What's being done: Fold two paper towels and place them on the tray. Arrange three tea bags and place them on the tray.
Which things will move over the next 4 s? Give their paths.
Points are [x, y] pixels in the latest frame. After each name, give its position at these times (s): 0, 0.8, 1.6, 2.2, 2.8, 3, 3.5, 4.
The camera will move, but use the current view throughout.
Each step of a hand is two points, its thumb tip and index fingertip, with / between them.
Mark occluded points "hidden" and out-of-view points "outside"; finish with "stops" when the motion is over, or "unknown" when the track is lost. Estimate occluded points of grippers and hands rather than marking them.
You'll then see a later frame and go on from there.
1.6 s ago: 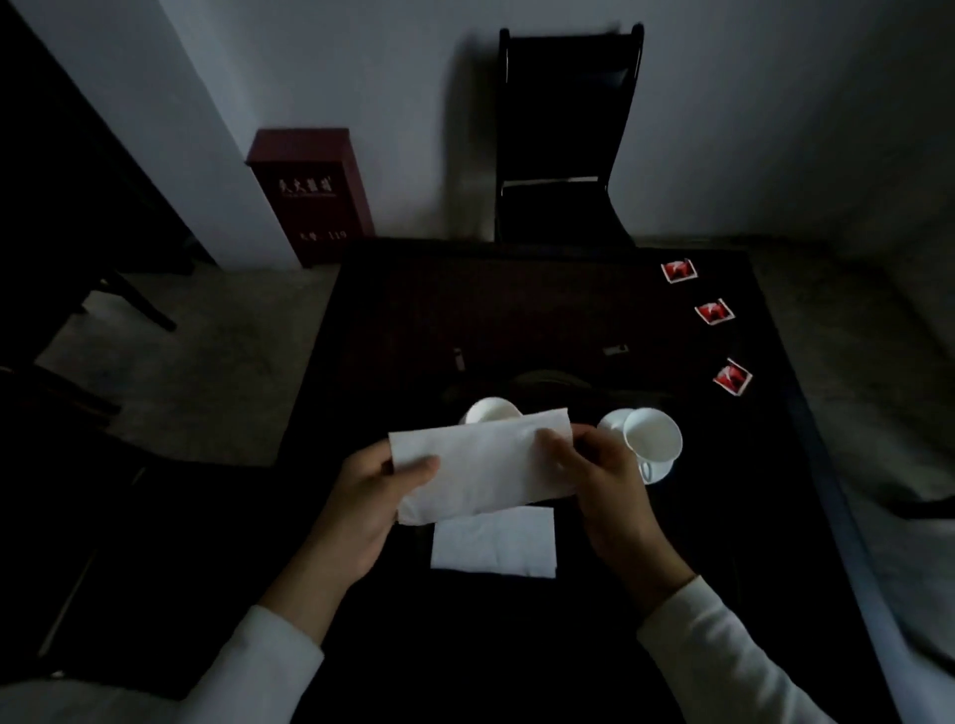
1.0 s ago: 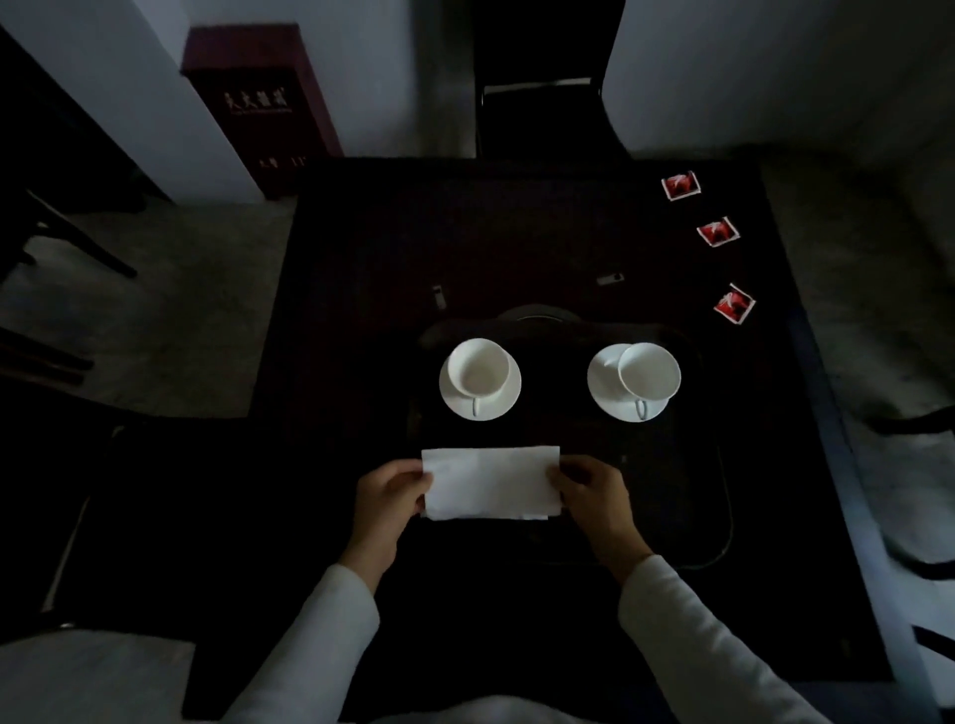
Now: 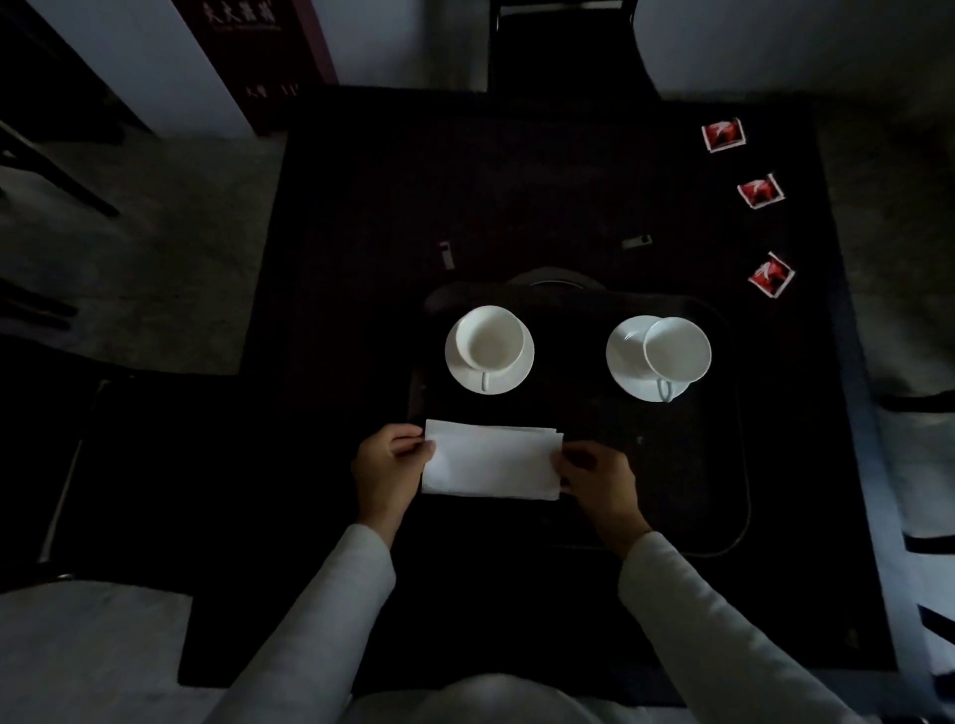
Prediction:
folded white paper towel: [492, 463] [493, 460] [506, 478] hidden hidden hidden hidden hidden
red tea bag packet: [771, 275] [771, 275] [771, 275] [771, 275] [770, 271] [758, 263] [735, 212] [717, 178]
left hand: [431, 446]/[423, 433] [432, 449]/[427, 436] [548, 300]/[545, 291] [794, 238]/[787, 230] [782, 258]/[759, 244] [764, 249]/[747, 238] [741, 210]/[734, 202] [721, 176]/[717, 169]
right hand: [551, 457]/[555, 451] [551, 455]/[558, 452] [769, 407]/[766, 418] [832, 303]/[827, 303] [786, 263]/[782, 273] [768, 260]/[765, 260] [757, 213]/[752, 206] [759, 189]/[788, 189]

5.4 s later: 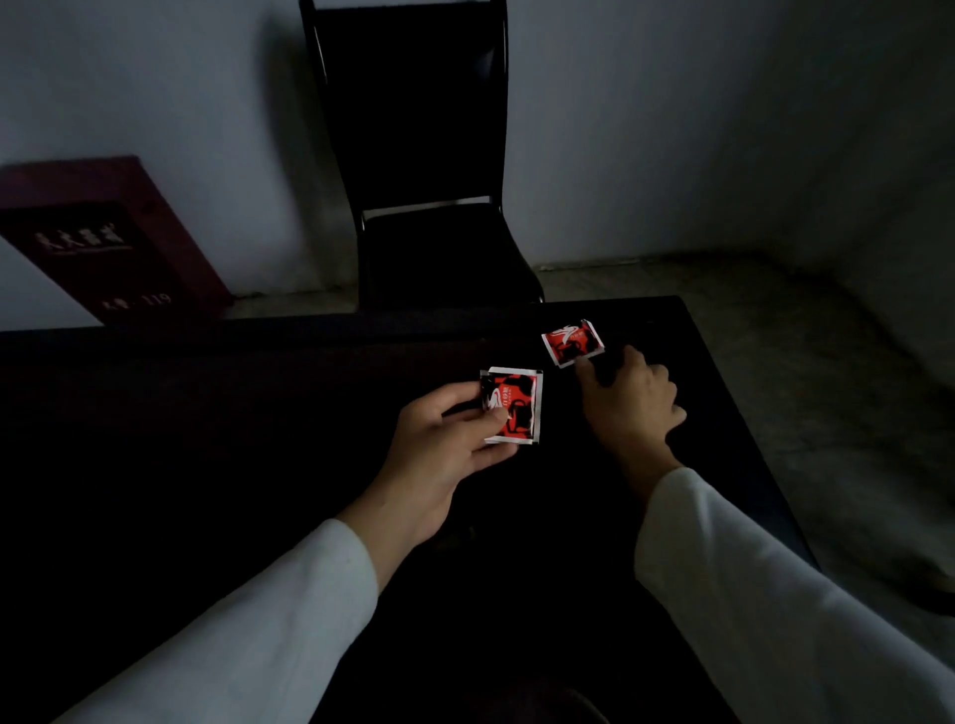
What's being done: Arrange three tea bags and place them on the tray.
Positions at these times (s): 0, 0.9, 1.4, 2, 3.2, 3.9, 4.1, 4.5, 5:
red tea bag packet: [573, 343] [593, 348] [603, 386] hidden hidden outside outside outside outside
left hand: [505, 412]/[501, 390] [510, 404]/[506, 382] [575, 378]/[589, 362] unknown
right hand: [583, 358]/[627, 352] [604, 347]/[611, 321] [646, 390]/[654, 353] unknown

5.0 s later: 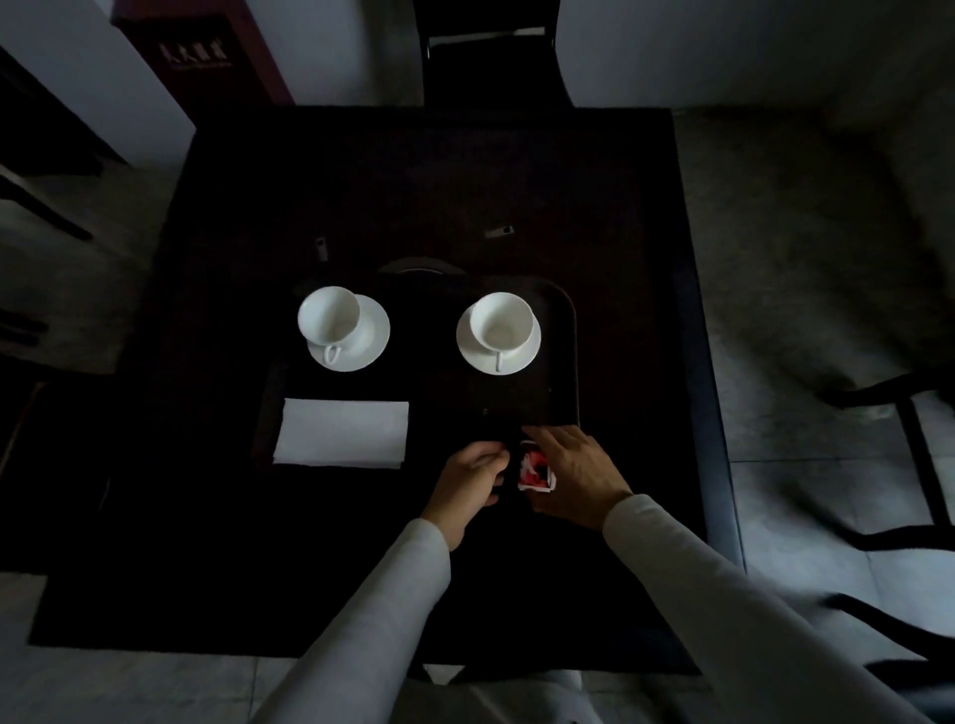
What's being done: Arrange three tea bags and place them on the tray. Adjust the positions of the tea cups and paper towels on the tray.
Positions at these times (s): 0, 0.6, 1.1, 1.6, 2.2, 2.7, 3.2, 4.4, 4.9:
left hand: [506, 451]/[513, 444] [295, 366]/[311, 356] [295, 333]/[322, 331] [270, 326]/[301, 316] [295, 341]/[303, 325] [296, 330]/[311, 312] [288, 312]/[306, 296] [529, 260]/[543, 291] [484, 257]/[509, 271]
right hand: [525, 497]/[526, 424] [368, 301]/[359, 287] [325, 270]/[311, 272] [354, 291]/[351, 281] [351, 281]/[343, 278] [345, 314]/[337, 297] [325, 348]/[336, 311] unknown

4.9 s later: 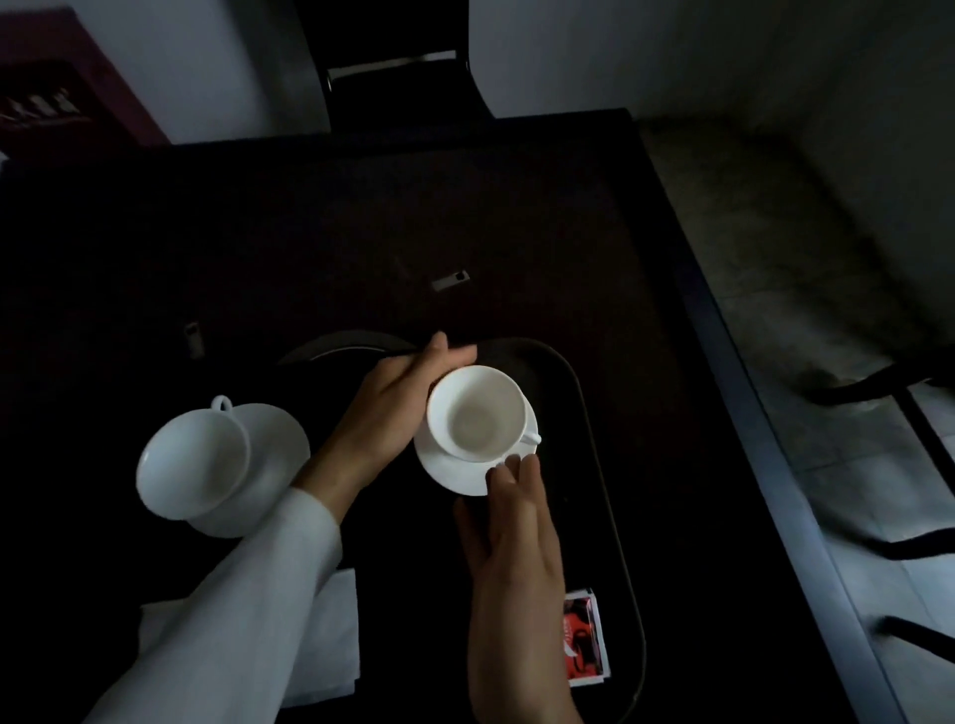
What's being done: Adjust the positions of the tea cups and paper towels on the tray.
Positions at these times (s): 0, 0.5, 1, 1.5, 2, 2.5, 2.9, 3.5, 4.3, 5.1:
folded white paper towel: [313, 642] [313, 642] [313, 642] [313, 642] [313, 642] [288, 621] [284, 626] [278, 627] [266, 629] [244, 645]
left hand: [444, 331]/[483, 343] [419, 367]/[467, 371] [417, 454]/[454, 435] [402, 464]/[434, 438] [188, 685]/[223, 630] [177, 722]/[189, 630] outside/[192, 634] outside/[173, 713] [194, 682]/[195, 592] [507, 663]/[495, 600]

